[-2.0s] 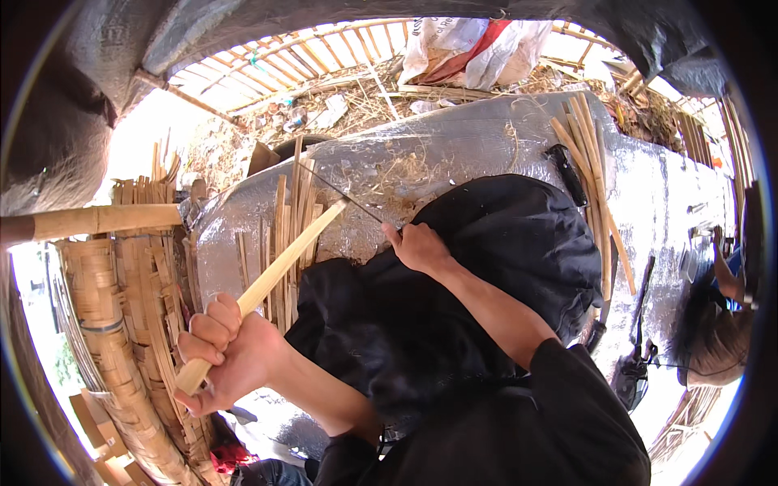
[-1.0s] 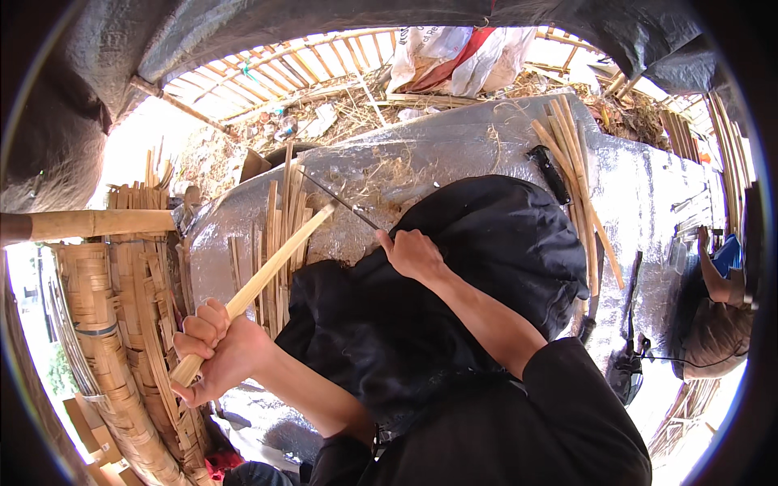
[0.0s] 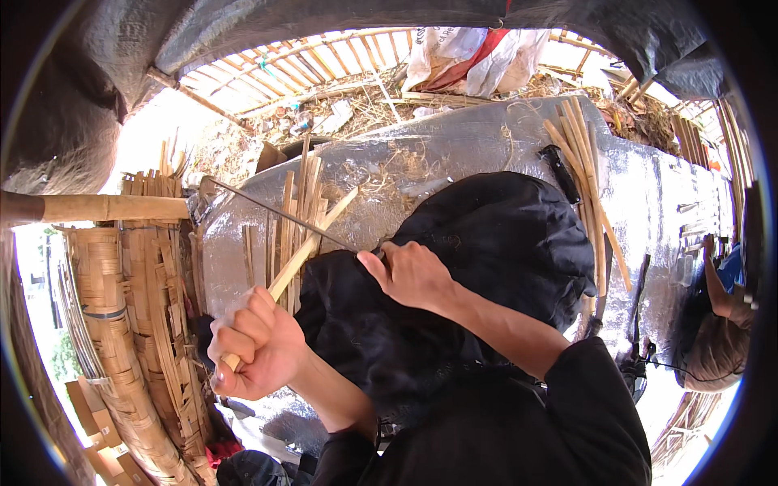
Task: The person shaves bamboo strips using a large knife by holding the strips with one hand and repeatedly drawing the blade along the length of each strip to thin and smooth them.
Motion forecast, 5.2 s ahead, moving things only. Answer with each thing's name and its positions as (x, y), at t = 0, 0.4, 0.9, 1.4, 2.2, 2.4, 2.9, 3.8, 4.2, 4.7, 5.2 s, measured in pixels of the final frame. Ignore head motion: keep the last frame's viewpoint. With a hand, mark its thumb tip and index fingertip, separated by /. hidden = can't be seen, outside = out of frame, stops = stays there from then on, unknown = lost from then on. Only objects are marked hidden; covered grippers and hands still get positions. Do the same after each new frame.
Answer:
large steel knife: (304, 225) (366, 205) (300, 235) (347, 218) (266, 268) (263, 274) (315, 244) (337, 238) (269, 261) (362, 221) (339, 204)
left hand: (217, 368)/(253, 358) (202, 367)/(238, 358) (193, 369)/(222, 361) (196, 366)/(230, 357) (196, 379)/(245, 360) (189, 382)/(238, 364) (211, 371)/(250, 362) (209, 362)/(243, 354) (195, 363)/(229, 363) (209, 368)/(242, 364) (200, 370)/(228, 368)
right hand: (361, 264)/(390, 273) (392, 237)/(413, 255) (357, 267)/(382, 272) (382, 242)/(405, 258) (341, 295)/(373, 298) (334, 311)/(369, 311) (362, 280)/(385, 291) (375, 249)/(398, 264) (346, 284)/(371, 297) (382, 242)/(402, 257) (382, 230)/(407, 247)

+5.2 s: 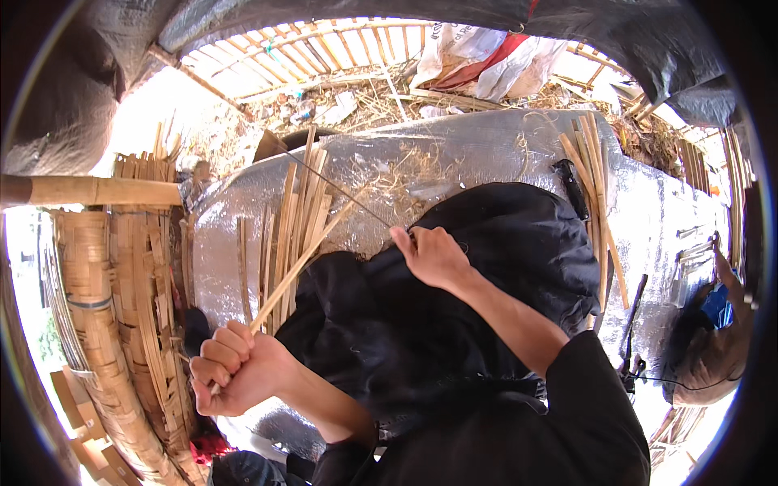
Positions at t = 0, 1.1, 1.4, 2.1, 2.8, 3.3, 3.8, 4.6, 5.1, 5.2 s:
pale bamboo strip: (298, 266) (296, 267) (280, 279) (293, 275) (289, 262) (306, 255) (277, 255) (312, 245) (305, 241) (302, 240)
large steel knife: (353, 199) (389, 193) (353, 224) (379, 198) (327, 220) (383, 195) (374, 193) (321, 232) (316, 231) (306, 204)
left hand: (196, 382)/(227, 378) (191, 375)/(221, 373) (176, 371)/(216, 366) (184, 376)/(235, 367) (167, 360)/(208, 362) (171, 366)/(220, 364) (141, 360)/(172, 344) (186, 383)/(227, 346) (170, 369)/(215, 340) (165, 368)/(209, 342)
right hand: (397, 232)/(419, 251) (413, 225)/(432, 245) (380, 249)/(394, 265) (410, 230)/(428, 246) (377, 257)/(399, 266) (409, 231)/(426, 246) (401, 225)/(416, 246) (357, 271)/(382, 288) (359, 261)/(376, 277) (359, 251)/(376, 270)

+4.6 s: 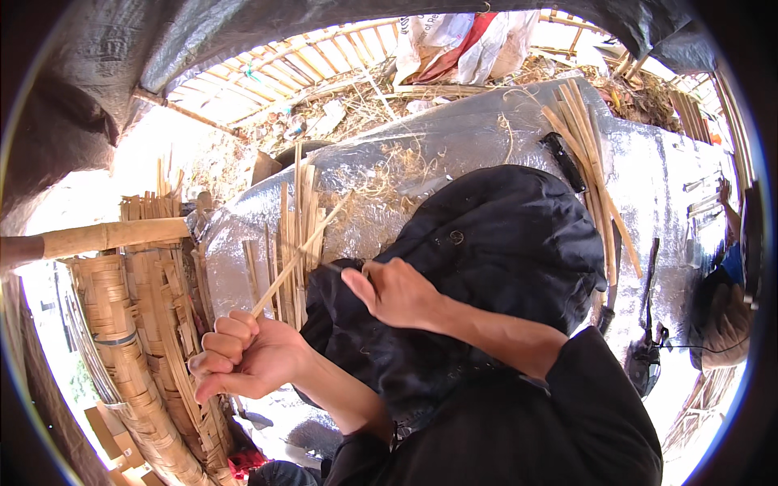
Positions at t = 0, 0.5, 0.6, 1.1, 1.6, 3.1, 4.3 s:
pale bamboo strip: (289, 269) (283, 266) (282, 265) (288, 270) (282, 270) (282, 285) (277, 269)
large steel knife: (304, 253) (303, 251) (289, 228) (276, 248) (340, 214) (325, 237) (371, 215)
left hand: (197, 401)/(228, 367) (183, 391)/(218, 362) (179, 390)/(215, 365) (192, 396)/(229, 365) (183, 397)/(223, 373) (205, 414)/(236, 380) (174, 394)/(209, 371)
right hand: (341, 284)/(371, 296) (345, 274)/(368, 285) (343, 264)/(367, 278) (341, 267)/(366, 280) (366, 245)/(388, 263) (359, 266)/(384, 275) (389, 233)/(411, 250)

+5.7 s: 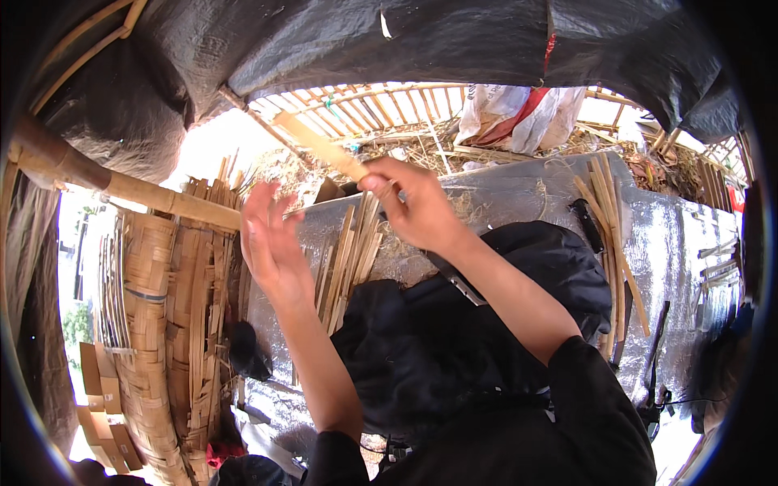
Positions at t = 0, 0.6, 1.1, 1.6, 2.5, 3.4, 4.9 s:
pale bamboo strip: (346, 164) (341, 234) (312, 273) (370, 244) (367, 242) (362, 246) (363, 249)
large steel knife: (442, 266) (392, 220) (434, 249) (376, 247) (397, 236) (415, 217) (383, 252)
left hand: (249, 223)/(259, 191) (250, 236)/(282, 229) (182, 342)/(223, 350) (269, 289)/(311, 298) (258, 294)/(290, 307) (257, 290)/(288, 305) (267, 302)/(294, 310)
right hand: (369, 183)/(366, 178) (399, 229)/(404, 213) (454, 277)/(467, 275) (403, 258)/(412, 285) (405, 255)/(420, 280) (435, 241)/(451, 266) (425, 267)/(446, 280)

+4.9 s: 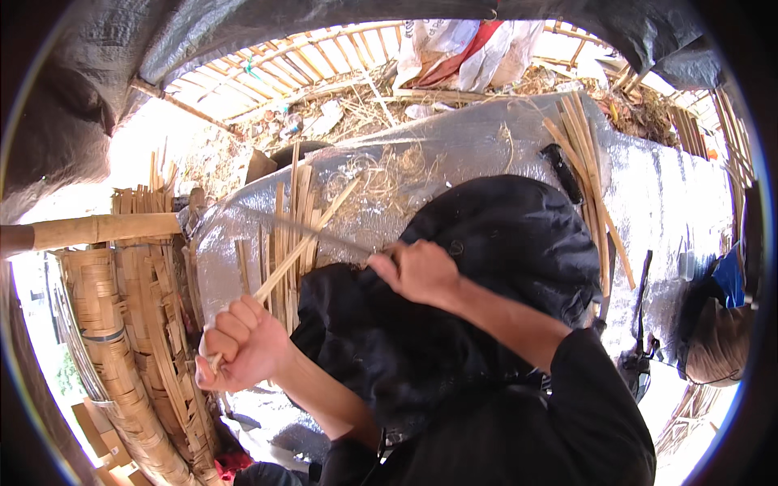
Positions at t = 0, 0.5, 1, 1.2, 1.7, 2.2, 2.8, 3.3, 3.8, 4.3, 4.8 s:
pale bamboo strip: (293, 256) (275, 249) (278, 243) (271, 249) (278, 287) (260, 277) (266, 284) (296, 270) (305, 260) (312, 251) (309, 251)
large steel knife: (325, 238) (347, 191) (388, 195) (390, 202) (379, 201) (382, 219) (384, 210) (260, 265) (298, 259) (356, 223) (378, 195)
left hand: (195, 360)/(231, 354) (179, 344)/(217, 336) (163, 325)/(201, 327) (162, 325)/(195, 327) (167, 391)/(199, 385) (144, 368)/(185, 365) (161, 406)/(190, 396) (185, 382)/(228, 369) (196, 378)/(237, 366) (200, 374)/(239, 362) (194, 371)/(232, 362)
right hand: (378, 251)/(405, 258) (394, 225)/(417, 241) (418, 222)/(436, 242) (416, 220)/(434, 248) (410, 225)/(431, 253) (397, 250)/(416, 250) (412, 237)/(429, 260) (348, 300)/(374, 310) (366, 285)/(396, 295) (387, 254)/(410, 264) (399, 231)/(419, 243)

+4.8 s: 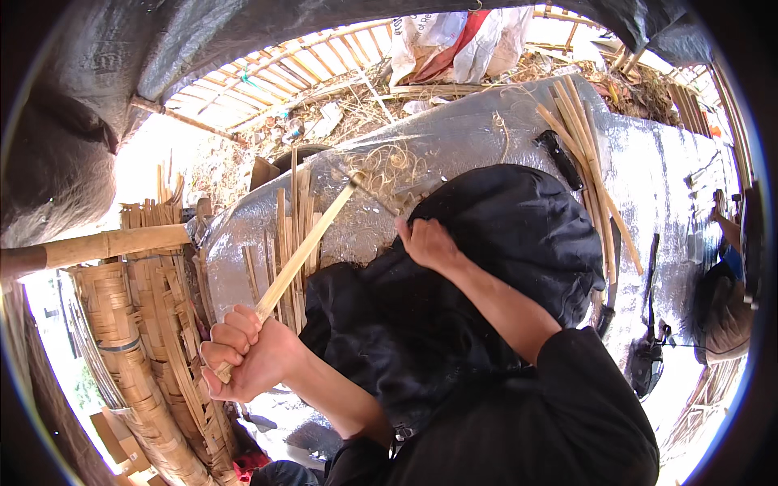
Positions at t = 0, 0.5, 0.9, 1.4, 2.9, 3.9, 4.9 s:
pale bamboo strip: (299, 258) (295, 265) (311, 271) (300, 272) (305, 271) (289, 298) (293, 287)
large steel knife: (371, 197) (369, 193) (354, 243) (385, 203) (361, 223) (353, 205) (338, 237)
left hand: (199, 372)/(234, 363) (211, 386)/(248, 372) (254, 405)/(287, 383) (231, 394)/(268, 379) (238, 380)/(262, 381) (217, 435)/(244, 429) (231, 421)/(257, 416)
right hand: (394, 231)/(415, 240) (401, 221)/(423, 234) (388, 265)/(414, 272) (406, 228)/(428, 244) (392, 245)/(419, 258) (393, 232)/(421, 248) (387, 253)/(412, 265)

